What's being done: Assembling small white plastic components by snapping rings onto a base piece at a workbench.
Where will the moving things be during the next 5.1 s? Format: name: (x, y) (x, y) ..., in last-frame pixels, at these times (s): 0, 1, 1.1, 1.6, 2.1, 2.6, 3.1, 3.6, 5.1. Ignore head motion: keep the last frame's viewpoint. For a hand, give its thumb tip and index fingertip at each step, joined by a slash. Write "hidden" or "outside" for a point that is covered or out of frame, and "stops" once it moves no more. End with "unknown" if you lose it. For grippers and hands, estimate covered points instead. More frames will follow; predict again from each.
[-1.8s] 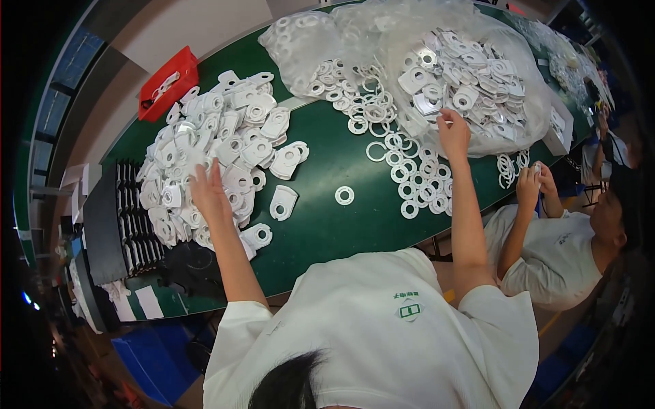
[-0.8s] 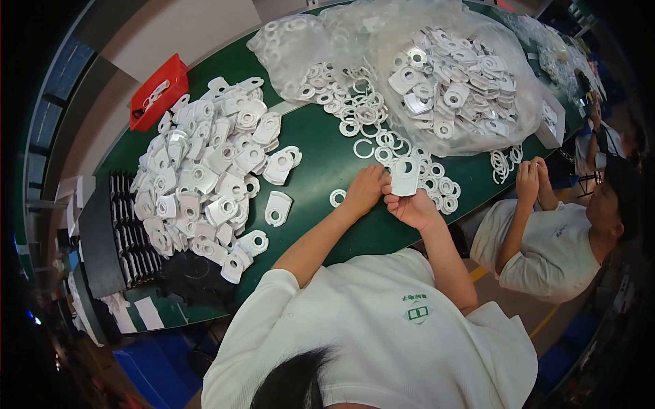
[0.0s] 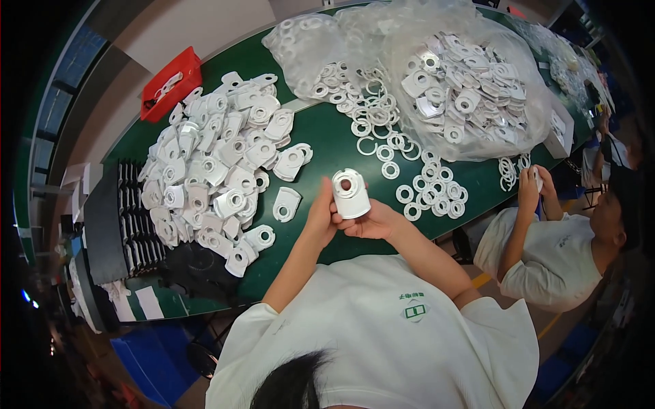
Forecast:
white plastic base piece: (350, 194) (338, 192) (340, 194) (339, 200) (347, 207) (344, 181) (355, 190) (348, 177) hidden
flat white plastic ring: (347, 184) (341, 181) (342, 182) (347, 189) (351, 196) (339, 171) (351, 188) (344, 167) hidden
thin white plastic ring: (367, 145) (336, 181) (337, 183) (334, 190) (346, 199) (333, 174) (344, 191) (340, 169) hidden
left hand: (329, 180)/(347, 181) (339, 200)/(343, 176) (340, 202)/(347, 179) (341, 195)/(348, 181) (338, 191)/(344, 191) (329, 180)/(332, 174) (340, 179)/(338, 187) (344, 183)/(335, 169) (349, 198)/(346, 183)
right hand: (346, 196)/(334, 208) (342, 169)/(338, 166) (341, 172)/(337, 169) (338, 178)/(334, 174) (351, 179)/(353, 178) (352, 162)/(347, 163) (354, 174)/(350, 173) (356, 163)/(354, 166) (438, 109)/(438, 108)

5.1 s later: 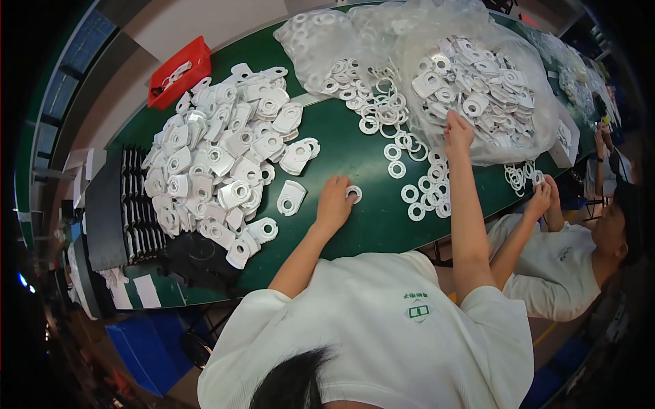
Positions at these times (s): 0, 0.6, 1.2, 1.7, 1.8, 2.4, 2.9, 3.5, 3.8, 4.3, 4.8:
white plastic base piece: hidden (445, 123) (408, 133) (353, 190) (351, 190) (356, 187) (362, 176) (360, 185) (364, 196) (366, 215) (371, 176)
flat white plastic ring: (353, 194) (355, 168) (356, 170) (349, 181) (347, 181) (354, 178) (363, 166) (362, 174) (370, 186) (370, 205) (363, 174)
thin white plastic ring: (418, 151) (418, 151) (418, 151) (418, 151) (418, 151) (418, 151) (364, 165) (362, 174) (370, 186) (370, 205) (363, 174)
left hand: (354, 195)/(352, 179) (348, 166)/(345, 159) (347, 164)/(345, 163) (348, 181)/(351, 175) (344, 179)/(350, 177) (358, 191)/(358, 175) (364, 186)/(364, 159) (363, 186)/(367, 167) (366, 188)/(367, 178) (357, 189)/(355, 201) (345, 161)/(355, 167)
right hand: (448, 112)/(448, 111) (439, 126)/(457, 125) (412, 144)/(413, 141) (401, 154)/(405, 149) (405, 148)/(411, 144) (424, 135)/(428, 126) (378, 157)/(374, 152) (373, 159)/(372, 152) (370, 172)/(367, 171) (368, 185)/(370, 186) (383, 157)/(374, 156)

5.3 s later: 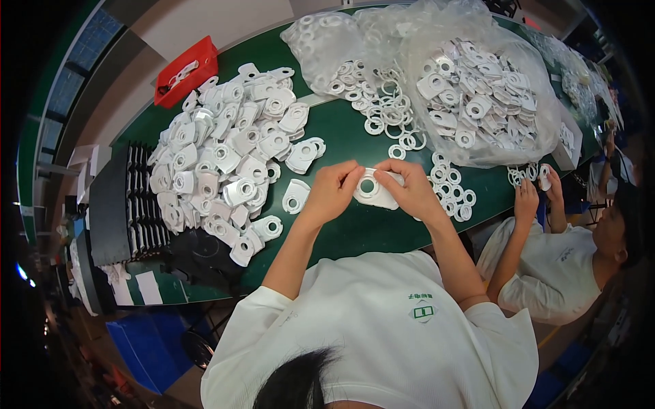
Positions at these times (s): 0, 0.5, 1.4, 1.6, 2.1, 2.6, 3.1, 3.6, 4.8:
white plastic base piece: (376, 189) (377, 169) (243, 136) hidden hidden hidden hidden hidden hidden
flat white plastic ring: (367, 186) (378, 160) hidden hidden hidden hidden hidden hidden hidden
thin white plastic ring: (367, 186) (378, 160) hidden hidden hidden hidden hidden hidden hidden
white plastic base piece: hidden hidden (440, 120) (441, 125) (413, 165) (359, 183) (357, 175) (357, 175) (367, 199)
flat white plastic ring: (397, 152) (397, 152) (397, 152) (397, 152) (389, 147) (357, 175) (356, 166) (358, 165) (369, 188)
thin white plastic ring: hidden hidden hidden hidden hidden hidden (398, 127) (360, 165) (369, 188)
left hand: (360, 169)/(355, 179) (374, 182)/(365, 158) (251, 133)/(232, 135) (365, 148)/(363, 142) (388, 146)/(383, 145) (353, 170)/(363, 172) (356, 182)/(359, 163) (351, 185)/(363, 161) (360, 178)/(359, 185)
right hand: (378, 174)/(374, 174) (379, 155)/(382, 164) (442, 127)/(442, 119) (447, 122)/(448, 116) (424, 160)/(422, 159) (406, 143)/(404, 137) (405, 135)/(406, 131) (387, 174)/(374, 169) (367, 178)/(370, 174)

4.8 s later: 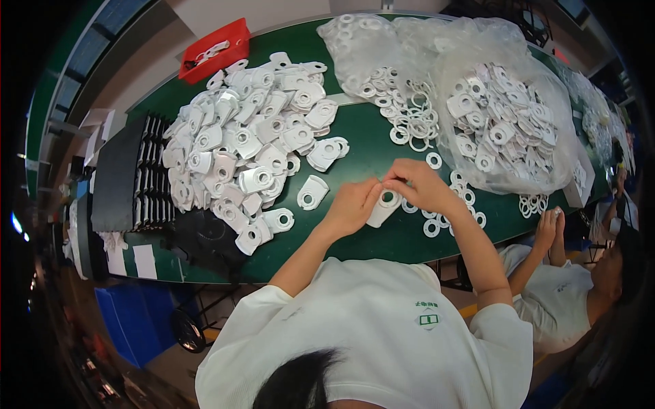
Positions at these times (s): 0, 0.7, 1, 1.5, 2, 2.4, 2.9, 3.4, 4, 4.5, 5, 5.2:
white plastic base piece: (384, 207) (388, 181) (388, 190) (385, 178) (368, 192) (212, 127) hidden hidden hidden hidden hidden hidden
flat white plastic ring: (388, 196) (385, 179) (383, 187) (388, 168) (374, 185) hidden hidden hidden hidden hidden hidden hidden
thin white plastic ring: (388, 196) (385, 179) (383, 187) (388, 168) (374, 185) hidden hidden hidden hidden hidden hidden hidden
white plastic base piece: hidden hidden hidden (467, 145) (467, 145) (467, 145) (465, 143) (415, 204) (368, 206) (374, 192) (377, 181) (380, 182)
flat white plastic ring: (409, 204) (409, 204) (409, 204) (409, 204) (409, 204) (409, 204) (411, 204) (415, 196) (367, 198) (374, 183) (377, 171) (382, 171)
thin white plastic ring: hidden hidden hidden hidden hidden hidden hidden hidden (426, 119) (423, 127) (414, 134) (388, 174)
left hand: (380, 186)/(377, 192) (371, 171)/(373, 174) (375, 174)/(369, 178) (387, 191)/(377, 174) (358, 194)/(361, 171) (228, 122)/(209, 126) (408, 209)/(411, 190) (409, 194)/(407, 177) (370, 195)/(375, 198) (371, 189)/(378, 180) (374, 192)/(379, 169) (375, 191)/(382, 168)
right hand: (388, 186)/(391, 183) (395, 160)/(389, 162) (391, 171)/(389, 171) (400, 160)/(398, 166) (394, 188)/(391, 184) (476, 151)/(476, 145) (470, 149)/(471, 141) (421, 173)/(413, 187) (422, 126)/(425, 124) (433, 129)/(434, 128) (421, 126)/(416, 118) (394, 163)/(383, 154)

